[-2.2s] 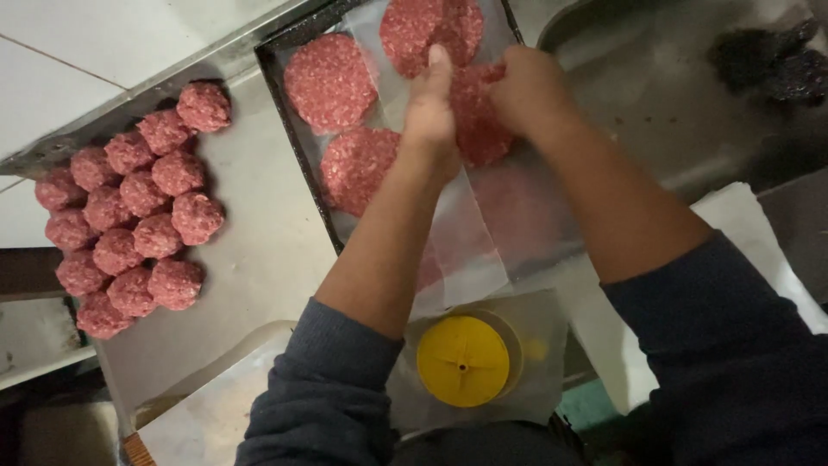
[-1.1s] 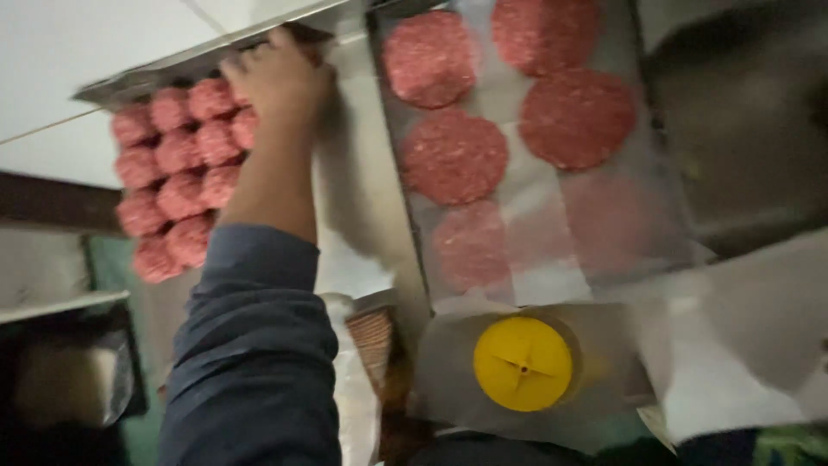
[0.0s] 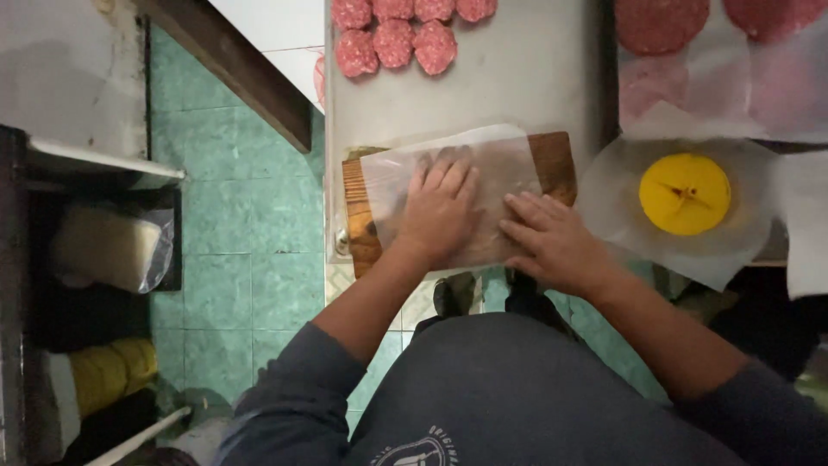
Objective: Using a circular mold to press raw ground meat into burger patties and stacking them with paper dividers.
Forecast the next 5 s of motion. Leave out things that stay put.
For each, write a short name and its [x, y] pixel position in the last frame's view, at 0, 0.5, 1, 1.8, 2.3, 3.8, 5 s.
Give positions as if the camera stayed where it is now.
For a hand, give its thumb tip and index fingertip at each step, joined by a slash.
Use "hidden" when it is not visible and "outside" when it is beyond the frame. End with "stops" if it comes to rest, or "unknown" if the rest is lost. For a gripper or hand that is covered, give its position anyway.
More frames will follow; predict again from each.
yellow press disc: [684, 194] [684, 194] [693, 183] [331, 283] [310, 261] [364, 230] [441, 197]
yellow ring mold: [696, 194] [696, 194] [696, 194] [696, 194] [696, 194] [439, 174] [439, 189]
translucent plastic sheet: [699, 249] [699, 249] [710, 224] [393, 187] [442, 169] [445, 179] [445, 179]
left hand: [479, 207]/[470, 178] [458, 211]/[453, 154] [680, 207]/[679, 198] [326, 290]/[321, 279] [303, 268]/[299, 257] [359, 235]/[356, 233] [439, 204]/[432, 198]
right hand: [512, 267]/[503, 222] [577, 262]/[583, 227] [727, 220]/[766, 191] [374, 121]/[353, 108] [512, 146]/[502, 135] [486, 203]/[480, 177] [481, 201]/[461, 159]

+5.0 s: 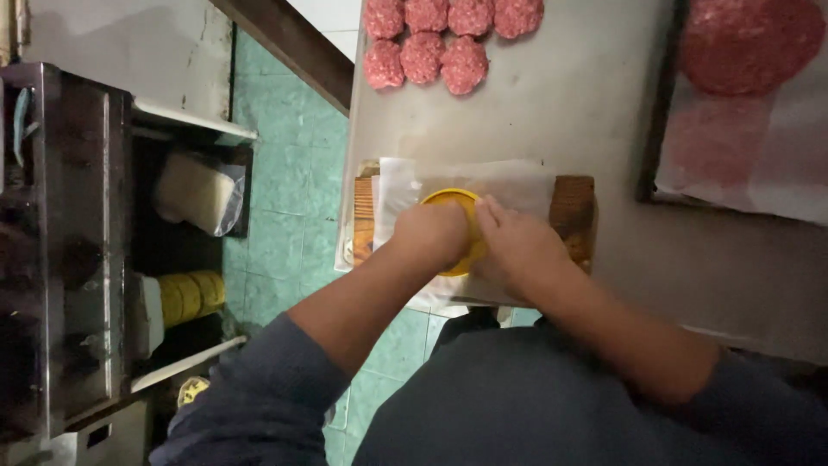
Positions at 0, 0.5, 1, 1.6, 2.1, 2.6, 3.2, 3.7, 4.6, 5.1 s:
yellow press disc: [459, 233] [464, 230] [458, 208] [448, 194] [443, 225] [469, 233] [468, 232] [464, 235] [481, 223] [468, 205]
yellow ring mold: [457, 229] [464, 224] [456, 214] [444, 195] [450, 210] [726, 277] [717, 279] stops
left hand: [456, 240]/[451, 232] [455, 235]/[452, 232] [462, 227]/[457, 227] [457, 215]/[453, 216] [407, 229]/[396, 212] [472, 249]/[453, 227] [468, 250]/[450, 231] [462, 252]/[448, 232] [465, 232]/[461, 221] [454, 221]/[450, 212]
right hand: [497, 248]/[485, 202] [491, 240]/[482, 201] [485, 239]/[493, 210] [468, 238]/[482, 204] [492, 243]/[505, 232] [736, 338]/[756, 312] [523, 287]/[525, 249] [531, 282]/[534, 253] stops

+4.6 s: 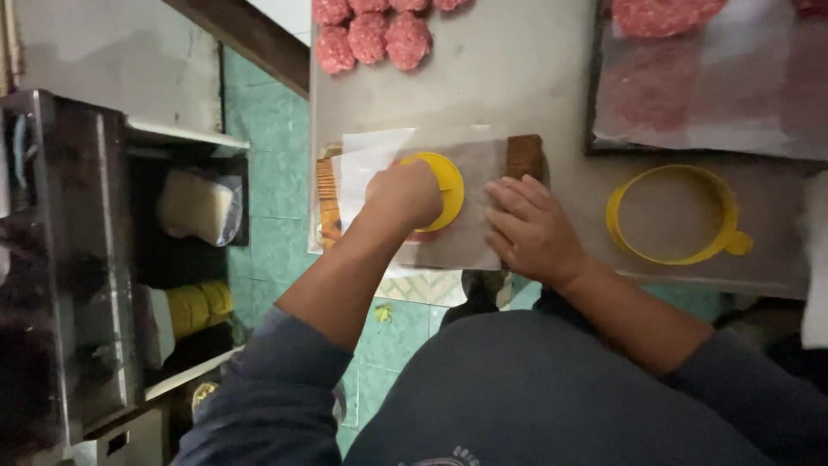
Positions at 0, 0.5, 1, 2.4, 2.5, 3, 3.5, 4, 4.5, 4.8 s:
yellow press disc: [436, 192] [423, 176] [401, 213] [414, 194] [425, 196] [419, 199] [329, 263] [397, 241] [663, 243] [662, 225]
translucent plastic sheet: [433, 197] [433, 197] [433, 197] [433, 197] [433, 197] [433, 197] [429, 177] [385, 200] [668, 268] [644, 263]
left hand: [423, 203]/[420, 192] [413, 193]/[410, 185] [399, 216]/[386, 207] [402, 206]/[398, 193] [410, 203]/[407, 195] [418, 206]/[406, 201] [331, 263]/[327, 261] [392, 246]/[381, 231] [649, 251]/[634, 234] [612, 275]/[593, 249]
right hand: [490, 235]/[489, 214] [488, 238]/[488, 214] [489, 238]/[488, 213] [488, 239]/[489, 217] [489, 237]/[490, 216] [495, 163]/[506, 121] [475, 167]/[474, 168] [469, 231]/[471, 228] [757, 218]/[776, 205] [710, 200]/[733, 180]

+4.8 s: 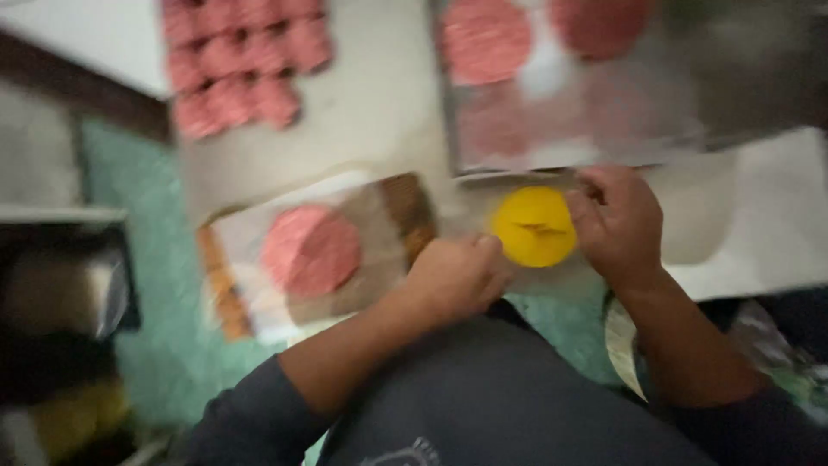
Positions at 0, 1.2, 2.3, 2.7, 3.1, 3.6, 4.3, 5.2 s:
translucent liner sheet: [308, 259] [191, 344] [332, 233] [294, 246] stops
raw ground meat portion: [312, 251] [200, 336] [172, 330] [376, 213] [525, 103] [523, 133] [491, 132] [491, 132]
raw ground meat portion: [274, 101] [274, 101] [274, 101] [274, 101] [274, 101] [274, 101] [274, 101] [239, 133]
left hand: [506, 277]/[488, 257] [157, 310]/[251, 266] [76, 368]/[195, 280] [286, 211]/[381, 170] [502, 38]/[533, 47] [526, 78]/[510, 93] [395, 212]/[382, 182] [260, 128]/[258, 114]
right hand: [571, 197]/[583, 177] [168, 311]/[179, 305] [397, 170]/[405, 152] [426, 196]/[413, 184] [560, 77]/[537, 83] [542, 105]/[531, 119] [538, 122]/[538, 102] [411, 283]/[403, 245]

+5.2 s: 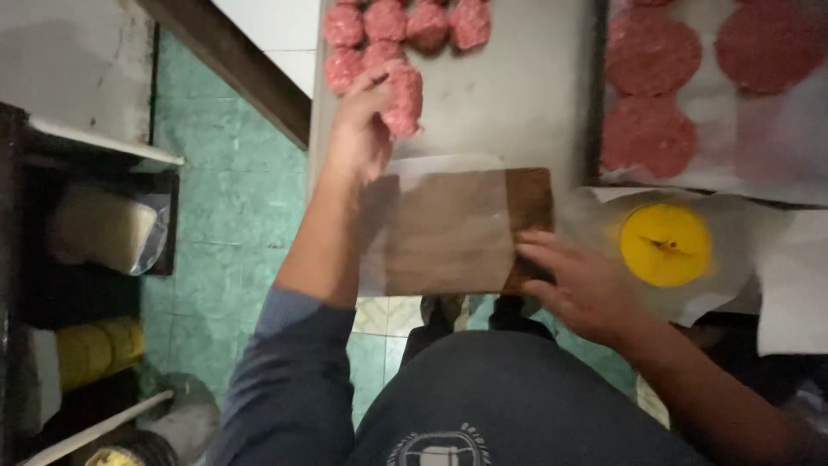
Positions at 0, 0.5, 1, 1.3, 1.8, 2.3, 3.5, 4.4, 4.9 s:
yellow press disc: [665, 245] [665, 245] [665, 245] [659, 264] [503, 292] [250, 320] [443, 229] [314, 259] [375, 251]
yellow ring mold: hidden hidden hidden hidden [682, 256] [682, 256] [682, 256] [415, 216] [419, 224]
translucent plastic sheet: [673, 282] [673, 282] [673, 282] [681, 284] [661, 267] [388, 262] [436, 215] stops
raw ground meat portion: [400, 100] [406, 149] [413, 200] [417, 230] stops
left hand: [406, 100]/[407, 86] [465, 227]/[461, 185] [449, 228]/[450, 185] [634, 281]/[638, 266] [484, 290]/[483, 284] [247, 321]/[244, 312] [433, 240]/[435, 227] [307, 259]/[305, 248] [370, 262]/[365, 246]
right hand: [534, 286]/[529, 246] [529, 319]/[529, 278] [679, 313]/[711, 295] [671, 285]/[689, 279] [625, 232]/[620, 217] [362, 156]/[348, 145] [549, 217]/[553, 192] [465, 247]/[462, 229] [443, 255]/[449, 180]

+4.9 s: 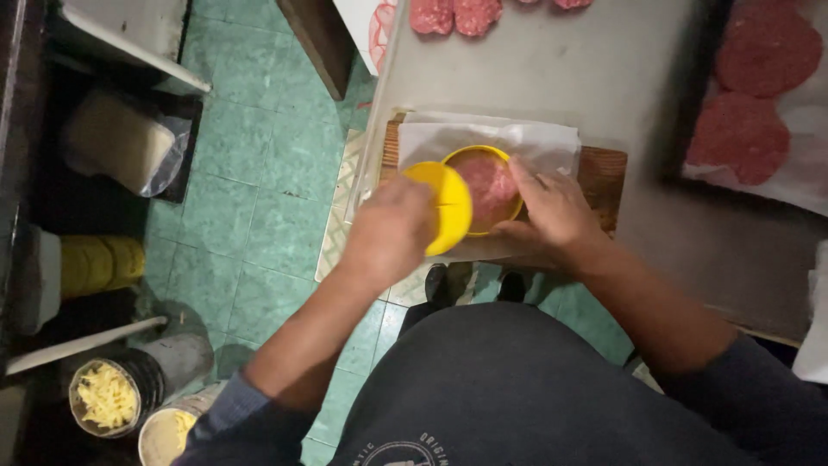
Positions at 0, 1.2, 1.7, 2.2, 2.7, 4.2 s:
yellow press disc: [437, 207] [472, 175] [474, 178] [468, 182] [494, 199] [476, 210]
yellow ring mold: [480, 190] [485, 181] [479, 182] [475, 173] [494, 198] [736, 272]
left hand: [427, 217]/[426, 200] [477, 205]/[469, 201] [482, 203]/[478, 204] [476, 209]/[475, 209] [479, 204]/[455, 180] [480, 228]/[465, 206]
right hand: [494, 228]/[515, 155] [501, 229]/[502, 172] [499, 210]/[518, 169] [496, 210]/[518, 164] [516, 234]/[524, 218] [541, 250]/[545, 205]

